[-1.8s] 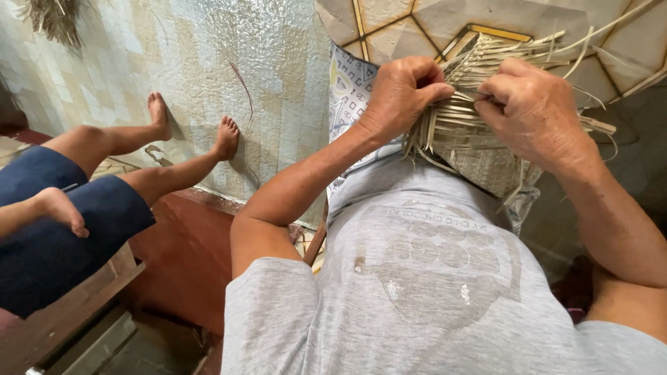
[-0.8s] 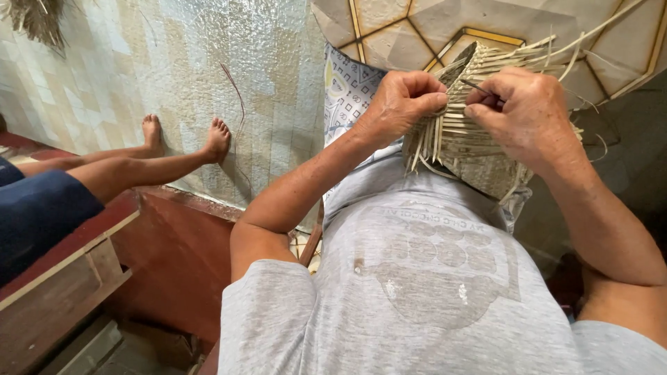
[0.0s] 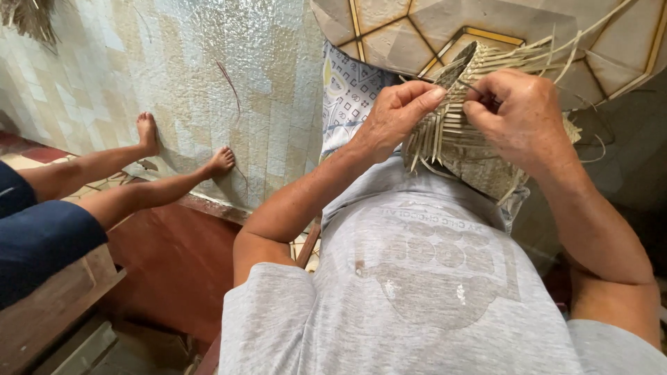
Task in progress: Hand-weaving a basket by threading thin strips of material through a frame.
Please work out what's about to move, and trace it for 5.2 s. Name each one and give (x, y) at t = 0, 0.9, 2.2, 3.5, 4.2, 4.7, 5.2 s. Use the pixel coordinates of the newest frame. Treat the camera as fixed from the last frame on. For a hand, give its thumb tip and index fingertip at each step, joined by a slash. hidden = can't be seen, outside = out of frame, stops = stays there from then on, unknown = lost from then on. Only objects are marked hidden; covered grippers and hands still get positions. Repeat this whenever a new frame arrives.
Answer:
wooden-handled metal weaving tool: (513, 108) (511, 108) (548, 109) (548, 120) (547, 120) (546, 106) (538, 107)
left hand: (441, 94)/(447, 99) (455, 122)/(453, 102) (449, 84)/(449, 109) (437, 105)/(443, 110) (437, 106)/(447, 109) (436, 101)/(447, 106) (433, 110)/(448, 103)
right hand: (474, 102)/(471, 105) (478, 94)/(479, 104) (510, 94)/(513, 101) (509, 110)/(462, 106) (503, 120)/(464, 105) (492, 94)/(459, 103) (475, 101)/(456, 101)

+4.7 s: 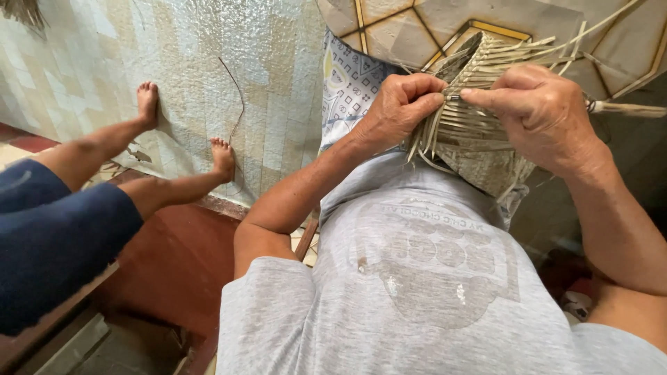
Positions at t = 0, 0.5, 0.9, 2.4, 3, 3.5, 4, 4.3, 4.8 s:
wooden-handled metal weaving tool: (554, 104) (546, 104) (544, 103) (538, 94) (526, 95) (534, 93) (536, 93) (537, 90) (529, 92)
left hand: (442, 97)/(453, 102) (438, 106)/(454, 99) (436, 114)/(458, 100) (446, 102)/(446, 66) (439, 100)/(434, 64) (453, 109)/(443, 66) (452, 114)/(452, 59) (450, 89)/(443, 82) (421, 90)/(413, 99)
right hand: (498, 90)/(465, 99) (481, 97)/(462, 96) (468, 102)/(460, 98) (455, 89)/(455, 89) (471, 87)/(476, 62) (459, 75)/(440, 51) (453, 67)/(450, 85) (452, 77)/(455, 77) (475, 95)/(475, 86)

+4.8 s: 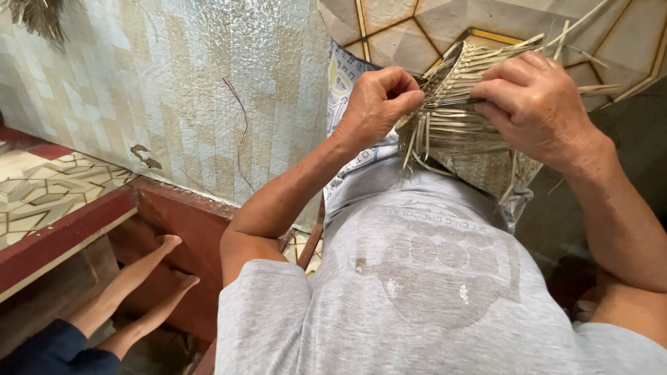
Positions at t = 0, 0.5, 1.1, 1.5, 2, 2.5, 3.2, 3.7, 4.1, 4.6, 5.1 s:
wooden-handled metal weaving tool: (526, 96) (529, 97) (530, 100) (530, 102) (536, 104) (541, 104) (525, 113) (529, 116) (510, 109) (521, 115) (547, 114)
left hand: (422, 94)/(414, 103) (429, 97)/(425, 100) (428, 96)/(422, 101) (419, 102)/(415, 105) (420, 107)/(416, 110) (422, 106)/(418, 110) (432, 100)/(424, 106) (441, 95)/(443, 100) (447, 100)/(445, 104) (450, 119)/(443, 111) (445, 113)/(444, 110)
right hand: (475, 99)/(474, 91) (481, 89)/(464, 93) (471, 97)/(457, 98) (473, 96)/(452, 98) (476, 102)/(451, 101) (501, 108)/(454, 106) (468, 108)/(472, 100) (472, 104)/(477, 96) (456, 99)/(471, 104) (474, 96)/(477, 102) (496, 94)/(502, 104)

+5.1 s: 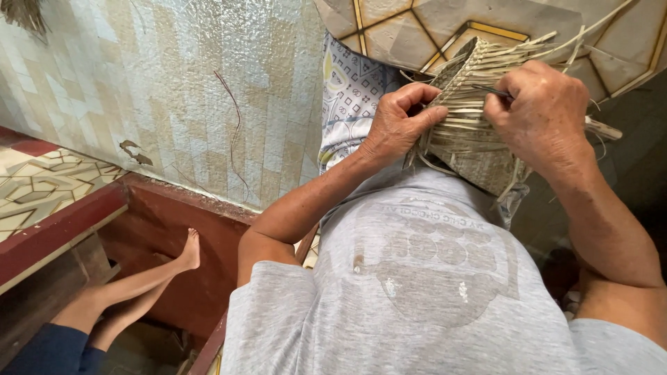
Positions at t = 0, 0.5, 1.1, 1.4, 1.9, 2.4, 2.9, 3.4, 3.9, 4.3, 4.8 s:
wooden-handled metal weaving tool: (548, 109) (543, 108) (561, 106) (569, 109) (561, 113) (561, 114) (555, 111) (545, 109) (544, 107) (545, 110) (541, 106)
left hand: (446, 109)/(445, 105) (446, 90)/(438, 113) (433, 103)/(440, 99) (436, 101)/(443, 101) (446, 95)/(450, 103) (448, 95)/(452, 105) (450, 93)/(456, 100) (449, 102)/(461, 104) (448, 112)/(459, 94) (451, 107)/(451, 99) (447, 101)/(440, 72)
right hand: (497, 89)/(503, 99) (500, 91)/(506, 101) (487, 103)/(484, 94) (485, 108)/(493, 101) (513, 98)/(473, 96) (518, 105)/(473, 102) (498, 97)/(471, 94) (491, 98)/(471, 94) (478, 96)/(466, 92) (475, 99)/(463, 97) (473, 79)/(459, 71)

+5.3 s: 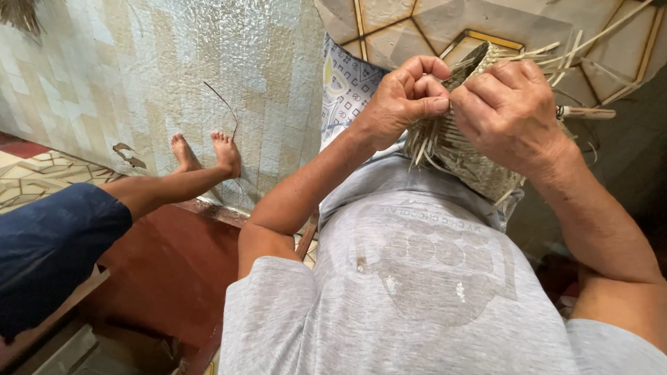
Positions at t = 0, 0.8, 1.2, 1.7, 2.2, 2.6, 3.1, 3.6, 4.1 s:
wooden-handled metal weaving tool: (532, 109) (534, 106) (524, 108) (525, 110) (531, 114) (537, 115) (530, 123) (521, 125) (521, 126)
left hand: (448, 103)/(445, 76) (453, 101)/(450, 91) (426, 104)/(422, 108) (431, 109)/(420, 111) (427, 114)/(424, 112) (428, 113)/(425, 113) (430, 105)/(427, 110) (444, 101)/(432, 106) (437, 97)/(431, 104)
right hand: (461, 87)/(466, 102) (461, 89)/(468, 89) (476, 107)/(478, 98) (478, 102)/(459, 104) (483, 109)/(454, 106) (489, 109)/(457, 107) (462, 132)/(476, 117) (467, 116)/(468, 115) (469, 119)/(469, 115)

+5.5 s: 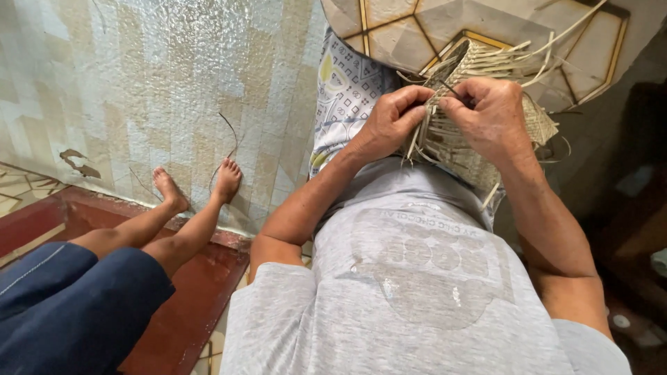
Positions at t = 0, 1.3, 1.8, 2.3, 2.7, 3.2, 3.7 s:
wooden-handled metal weaving tool: (490, 112) (518, 105) (519, 105) (548, 122) (537, 116) (540, 124) (531, 123)
left hand: (428, 109)/(439, 100) (442, 101)/(437, 109) (446, 101)/(438, 112) (420, 90)/(429, 93) (431, 100)/(437, 104) stops
right hand: (443, 101)/(448, 102) (488, 102)/(489, 113) (489, 101)/(490, 114) (493, 105)/(482, 96) (483, 106)/(451, 102) (491, 115)/(451, 106) (483, 109)/(448, 109)

